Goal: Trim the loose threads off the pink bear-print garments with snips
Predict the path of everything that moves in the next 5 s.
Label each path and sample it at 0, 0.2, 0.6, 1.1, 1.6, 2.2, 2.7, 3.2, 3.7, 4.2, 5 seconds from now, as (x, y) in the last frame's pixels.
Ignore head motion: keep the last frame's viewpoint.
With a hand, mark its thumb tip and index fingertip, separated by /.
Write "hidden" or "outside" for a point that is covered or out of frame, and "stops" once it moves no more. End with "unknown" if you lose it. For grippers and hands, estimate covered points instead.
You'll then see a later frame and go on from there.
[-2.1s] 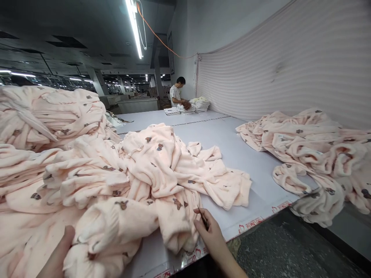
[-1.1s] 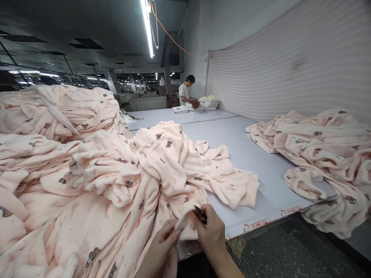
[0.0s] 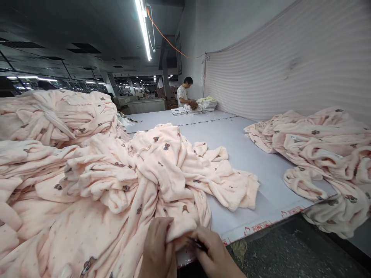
black thread snips: (198, 245) (207, 241) (207, 232) (221, 224) (218, 234) (211, 230) (218, 231) (217, 228) (224, 227) (224, 224) (243, 214)
left hand: (170, 234)/(175, 226) (160, 236)/(164, 242) (149, 224)/(145, 225) (187, 233)/(187, 212) (194, 216)/(195, 209) (196, 224)/(199, 220) (197, 223)/(199, 219) (196, 225)/(202, 225) (198, 227)/(203, 219) (205, 225)/(208, 214) (216, 220)/(213, 227)
right hand: (194, 244)/(192, 250) (195, 245)/(194, 242) (198, 242)/(196, 225) (211, 224)/(210, 226) (208, 234)/(211, 219) (211, 233)/(206, 221) (211, 229)/(209, 221) (213, 228)/(207, 219) (217, 225)/(212, 222) (221, 225)/(219, 218) (238, 217)/(231, 204)

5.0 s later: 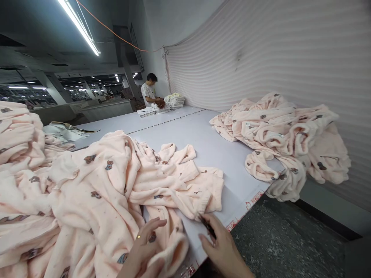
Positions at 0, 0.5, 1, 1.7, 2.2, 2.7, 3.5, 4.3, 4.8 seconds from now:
black thread snips: (208, 227) (208, 211) (204, 220) (206, 216) (207, 219) (223, 203) (215, 213) (211, 219) (212, 187)
pink bear-print fleece garment: (168, 195) (166, 195) (163, 197) (161, 199) (162, 199) (156, 198) stops
left hand: (169, 259)/(168, 269) (194, 225)/(192, 213) (185, 226)/(183, 211) (187, 209)/(190, 215) (191, 212)/(193, 219) (198, 244)/(198, 230) (196, 219)/(197, 213) (192, 208)/(204, 211) (193, 215)/(194, 226)
right hand: (202, 233)/(195, 219) (201, 212)/(196, 213) (204, 226)/(199, 213) (204, 219)/(197, 212) (205, 219)/(199, 215) (219, 205)/(213, 203) (217, 214)/(210, 205) (207, 220)/(201, 211) (206, 194)/(204, 187)

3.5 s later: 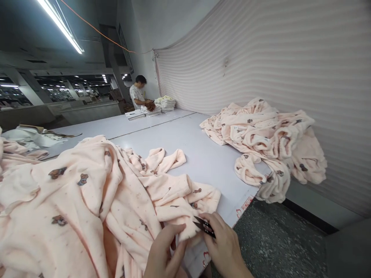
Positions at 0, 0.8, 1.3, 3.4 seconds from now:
black thread snips: (205, 227) (200, 236) (201, 197) (218, 218)
left hand: (184, 238)/(185, 229) (178, 227)/(192, 227) (180, 234)/(181, 246) (182, 276)/(186, 265)
right hand: (206, 228)/(199, 218) (195, 237)/(190, 226) (195, 205)/(193, 197) (214, 218)/(210, 220)

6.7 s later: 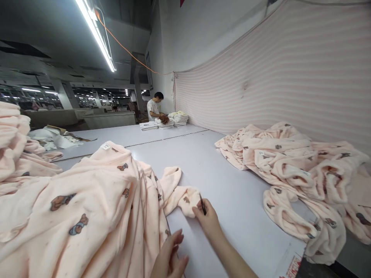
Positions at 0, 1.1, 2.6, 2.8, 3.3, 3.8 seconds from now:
black thread snips: (203, 205) (213, 258) hidden outside outside outside
pink bear-print fleece garment: (168, 181) (168, 181) hidden (191, 252) outside outside
left hand: (186, 251)/(179, 228) (184, 251)/(194, 242) (206, 262)/(200, 234) (206, 276)/(195, 248) outside outside
right hand: (194, 205)/(195, 206) (205, 259)/(201, 246) unknown

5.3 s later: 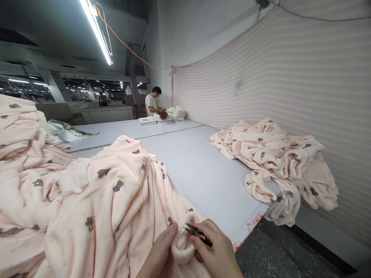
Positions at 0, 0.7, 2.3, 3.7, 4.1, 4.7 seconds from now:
black thread snips: (198, 235) (220, 215) hidden (157, 191) (152, 175) (143, 176)
pink bear-print fleece top: (108, 205) (108, 205) (123, 189) (128, 196) (126, 191) (125, 189)
left hand: (181, 220)/(192, 221) outside/(219, 277) (129, 201)/(128, 178) (122, 211)/(119, 224) (134, 200)/(131, 192) (122, 175)/(130, 182)
right hand: (195, 233)/(189, 224) (215, 216)/(212, 216) unknown

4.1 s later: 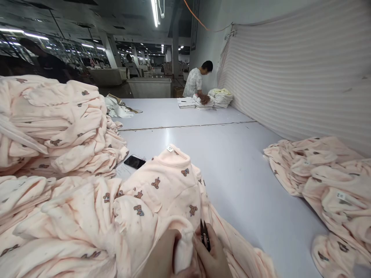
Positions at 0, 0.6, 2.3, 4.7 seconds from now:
black thread snips: (205, 236) (195, 232) hidden (186, 190)
pink bear-print fleece top: (168, 212) (168, 211) (169, 192) (164, 197)
left hand: (183, 263)/(179, 244) (173, 224)/(178, 229) (169, 152)/(167, 147) (168, 193)/(169, 192)
right hand: (194, 236)/(197, 236) (187, 233)/(186, 230) unknown

